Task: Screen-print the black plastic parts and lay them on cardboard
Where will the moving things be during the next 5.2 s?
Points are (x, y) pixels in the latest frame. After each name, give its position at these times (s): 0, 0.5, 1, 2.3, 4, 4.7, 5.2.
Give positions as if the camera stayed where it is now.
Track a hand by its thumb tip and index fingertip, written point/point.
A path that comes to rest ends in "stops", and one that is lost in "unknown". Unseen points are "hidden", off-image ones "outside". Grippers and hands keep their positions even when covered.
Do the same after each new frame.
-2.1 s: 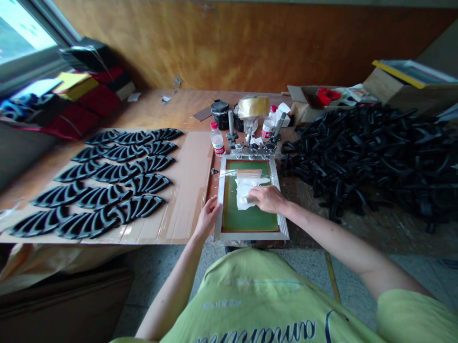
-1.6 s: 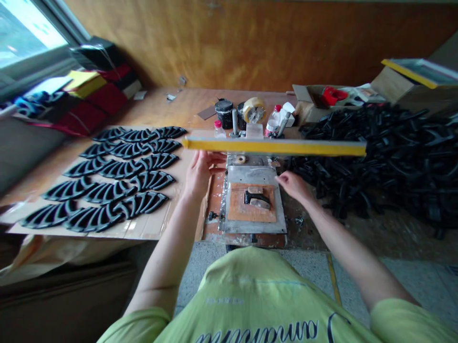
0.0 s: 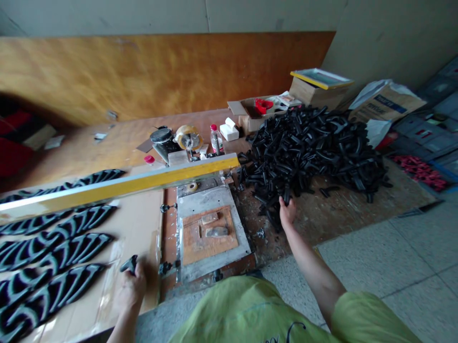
screen-printing frame with green mesh: (161, 178) (161, 178) (161, 178) (191, 232) (193, 158) (204, 156) (204, 156)
black plastic part: (130, 266) (136, 265) (138, 265) (65, 315) stops
black plastic part: (286, 195) (291, 193) (235, 214) hidden (208, 227) hidden hidden
black plastic part: hidden hidden hidden hidden hidden (264, 200) (212, 223)
left hand: (141, 262)/(140, 269) (145, 263)/(138, 274) (143, 269)/(137, 275) (124, 244)/(149, 235) (83, 209)/(118, 197) unknown
right hand: (281, 197)/(284, 200) (288, 196)/(288, 196) (236, 214)/(233, 207) unknown

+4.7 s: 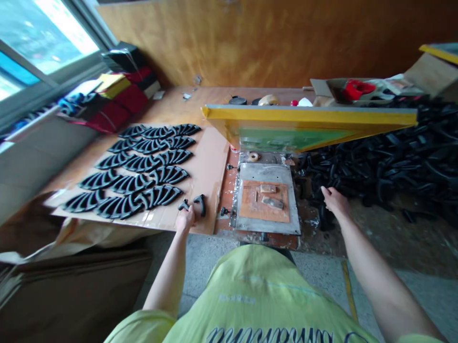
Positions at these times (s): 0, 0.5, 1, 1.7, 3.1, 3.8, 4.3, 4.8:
screen-printing frame with green mesh: (281, 131) (281, 131) (269, 192) (264, 194) (280, 129) (280, 129) (280, 129) (282, 134)
ink-covered squeegee: (267, 157) (267, 157) (267, 157) (265, 194) hidden hidden hidden hidden
black plastic part: (324, 193) (271, 194) hidden hidden (242, 207) hidden hidden hidden
black plastic part: hidden hidden hidden hidden hidden (296, 186) (259, 197) (261, 194)
right hand: (324, 187)/(325, 192) (276, 195)/(270, 191) (301, 176)/(295, 178) (269, 199)/(265, 200) (255, 209)/(256, 211) (296, 190)/(296, 183) (254, 209)/(252, 191) (254, 216)/(251, 199)

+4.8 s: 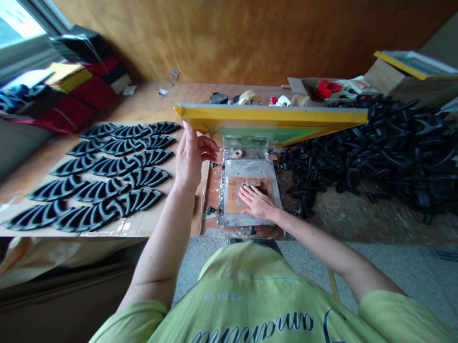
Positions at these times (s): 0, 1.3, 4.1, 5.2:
screen-printing frame with green mesh: (261, 126) (250, 189) (256, 184) (250, 188)
ink-covered squeegee: hidden (253, 196) (252, 150) (252, 189)
black plastic part: (247, 189) hidden (162, 216) (162, 216)
left hand: (187, 121)/(210, 133) (222, 201)/(221, 197) (205, 180)/(216, 178) (221, 200)/(220, 196)
right hand: (241, 211)/(237, 194) (256, 196)/(253, 197) (284, 167)/(279, 163) (250, 193)/(246, 189)

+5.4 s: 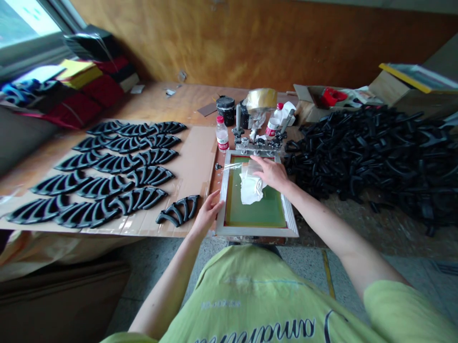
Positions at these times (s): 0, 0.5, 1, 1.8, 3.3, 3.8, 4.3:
screen-printing frame with green mesh: (256, 192) (271, 126) (268, 133) stops
ink-covered squeegee: (254, 168) hidden hidden hidden (260, 128) stops
black plastic part: (195, 204) (195, 204) (195, 204) hidden (202, 128) (203, 125) (207, 128)
black plastic part: (187, 207) (187, 207) (187, 207) hidden (196, 127) (196, 124) (202, 128)
black plastic part: (177, 212) (177, 212) (177, 212) hidden (189, 127) (190, 123) (197, 128)
black plastic part: (167, 217) (167, 217) (167, 217) hidden (181, 126) (184, 124) (191, 129)
black plastic part: hidden (257, 193) (226, 203) hidden (174, 128) (178, 126) (185, 129)
left hand: (224, 200)/(221, 192) (208, 132)/(219, 132) (228, 203)/(231, 210) unknown
right hand: (255, 173)/(253, 159) (262, 192)/(267, 191) (266, 206)/(256, 206) (304, 203)/(301, 200) unknown

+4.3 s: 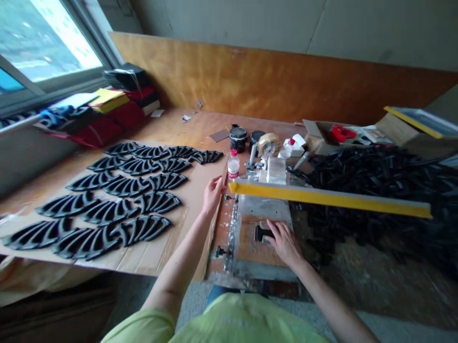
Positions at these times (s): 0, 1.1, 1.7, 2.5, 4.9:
screen-printing frame with green mesh: (301, 193) (264, 233) (264, 233) (287, 188) (267, 238)
ink-covered squeegee: (276, 171) (270, 215) (271, 241) (285, 178) (274, 257)
black plastic part: (265, 232) hidden hidden (204, 237) (204, 237)
left hand: (222, 178)/(223, 178) (239, 236)/(232, 223) (237, 236)/(233, 226) (234, 182)/(240, 183) (236, 249)/(231, 236)
right hand: (268, 237)/(267, 222) (269, 217)/(267, 208) (274, 241)/(267, 240) (284, 223)/(289, 222) (273, 245)/(266, 246)

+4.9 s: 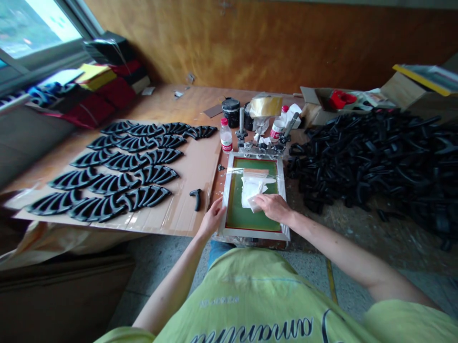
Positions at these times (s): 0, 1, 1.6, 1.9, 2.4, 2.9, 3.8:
screen-printing frame with green mesh: (255, 196) (269, 169) (272, 132) (272, 132) (272, 132) (262, 192) (255, 196)
ink-covered squeegee: (255, 203) (261, 147) (261, 147) (261, 147) (261, 147) (261, 147) (257, 189)
black plastic part: hidden (260, 197) (236, 205) (185, 198) (191, 201) stops
black plastic part: hidden hidden hidden (315, 201) (259, 195) hidden hidden
left hand: (227, 208)/(224, 199) (200, 153)/(221, 157) (244, 204)/(250, 211) (193, 198)/(195, 206) (200, 160)/(206, 165) (212, 180)/(224, 183) (227, 202)/(225, 196)
right hand: (261, 203)/(256, 205) (282, 175)/(284, 175) (246, 207)/(246, 208) (316, 201)/(311, 203) (264, 196)/(258, 192) (285, 180)/(281, 178) (260, 197)/(257, 198)

